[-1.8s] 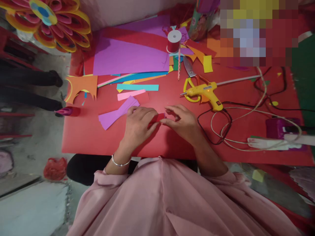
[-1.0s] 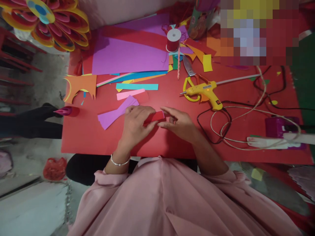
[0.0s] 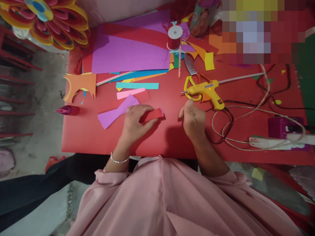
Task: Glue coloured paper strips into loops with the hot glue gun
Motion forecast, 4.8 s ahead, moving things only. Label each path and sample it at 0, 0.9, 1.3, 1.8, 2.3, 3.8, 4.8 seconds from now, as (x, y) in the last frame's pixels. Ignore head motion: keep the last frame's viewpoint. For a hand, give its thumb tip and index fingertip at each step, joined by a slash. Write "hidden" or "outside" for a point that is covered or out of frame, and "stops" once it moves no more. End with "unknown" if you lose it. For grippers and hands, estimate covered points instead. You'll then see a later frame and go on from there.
red, purple and pink nested paper loop: (153, 115) (149, 114) (150, 117) (148, 116) (141, 112) (147, 115) (141, 114)
left hand: (159, 118)/(153, 111) (158, 118)/(151, 109) (160, 121)/(153, 111) (156, 119)/(149, 111) (145, 111)/(142, 105) (147, 99)/(151, 103) (141, 99)/(147, 102)
right hand: (188, 100)/(180, 117) (195, 98)/(181, 116) (167, 112)/(164, 100) (190, 98)/(186, 102) (199, 94)/(177, 94) (173, 112)/(175, 96) (154, 121)/(151, 95)

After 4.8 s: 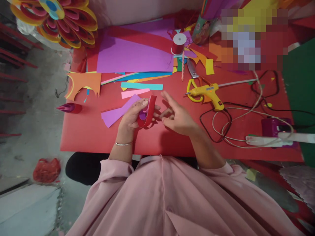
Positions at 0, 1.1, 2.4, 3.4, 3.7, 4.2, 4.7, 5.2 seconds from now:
red, purple and pink nested paper loop: (147, 113) (148, 112) (152, 118) (155, 119) (153, 117) (148, 112) (151, 113) (148, 114)
left hand: (148, 98)/(153, 102) (149, 98)/(154, 102) (155, 104)/(154, 111) (158, 108)/(157, 115) (155, 106)/(155, 113) (147, 100)/(147, 109) (151, 102)/(150, 110) (148, 101)/(147, 111)
right hand: (160, 119)/(157, 95) (222, 120)/(224, 96) (154, 110)/(160, 116) (164, 104)/(163, 106) (178, 93)/(175, 102) (161, 118)/(160, 115) (165, 111)/(161, 115) (167, 112)/(171, 99)

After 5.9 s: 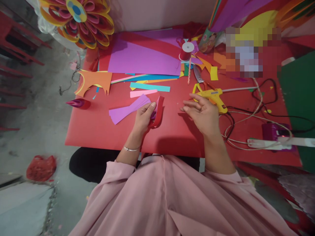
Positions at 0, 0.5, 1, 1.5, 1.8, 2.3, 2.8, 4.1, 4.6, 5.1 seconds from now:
red, purple and pink nested paper loop: (157, 113) (160, 114) (167, 116) (173, 115) (172, 116) (171, 117) (172, 115) (171, 113) (167, 109) (172, 111)
left hand: (158, 102)/(155, 111) (162, 104)/(162, 110) (173, 111)/(174, 111) (181, 109)/(179, 108) (180, 112)/(179, 110) (179, 114)/(178, 112) (178, 114)/(177, 111) (168, 117)/(176, 108) (165, 111)/(173, 107) (169, 110)/(175, 103)
right hand: (183, 107)/(188, 96) (185, 105)/(183, 105) (198, 101)/(194, 98) (179, 103)/(187, 97) (180, 98)/(181, 103) (184, 95)/(183, 109) (194, 91)/(191, 101) (186, 96)/(187, 93) (186, 98)/(192, 85) (180, 100)/(182, 101)

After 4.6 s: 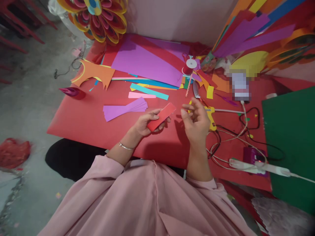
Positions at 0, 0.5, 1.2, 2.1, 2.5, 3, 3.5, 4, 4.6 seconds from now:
red, purple and pink nested paper loop: (162, 117) (166, 119) (161, 115) (164, 118) (163, 111) (166, 114) (160, 130) (159, 118) (158, 117)
left hand: (159, 118)/(167, 116) (163, 118)/(170, 112) (166, 121)/(165, 119) (166, 124)/(166, 123) (162, 114)/(160, 114) (165, 116)/(162, 117) (164, 124)/(173, 125) (162, 110)/(165, 114) (165, 111)/(161, 111)
right hand: (181, 110)/(189, 99) (175, 111)/(177, 112) (165, 119)/(167, 117) (178, 114)/(175, 117) (188, 111)/(182, 121) (178, 111)/(179, 109) (176, 119)/(172, 114) (208, 122)/(210, 115) unknown

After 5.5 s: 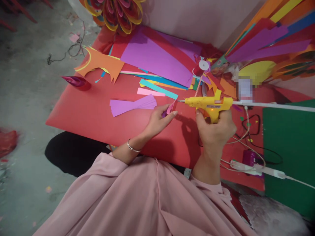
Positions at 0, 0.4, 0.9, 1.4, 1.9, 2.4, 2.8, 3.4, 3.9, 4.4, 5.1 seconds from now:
yellow hot glue gun: (211, 105) (207, 104) (208, 105) (206, 105) (211, 106) (212, 105) (212, 105) (211, 106) (204, 101) (206, 101) (208, 102)
left hand: (178, 111)/(173, 116) (178, 112)/(174, 113) (177, 112)/(175, 106) (176, 112)/(174, 106) (176, 110)/(175, 112) (176, 111)/(177, 112) (176, 111)/(177, 112) (176, 112)/(177, 110) (173, 105)/(172, 108) stops
right hand: (198, 111)/(209, 114) (197, 111)/(207, 113) (197, 111)/(207, 113) (196, 112)/(207, 114) (199, 112)/(209, 114) (203, 115)/(210, 116) (204, 116)/(211, 116) (204, 117)/(210, 116) (199, 112)/(205, 108) (202, 111)/(209, 109) (204, 113)/(211, 109)

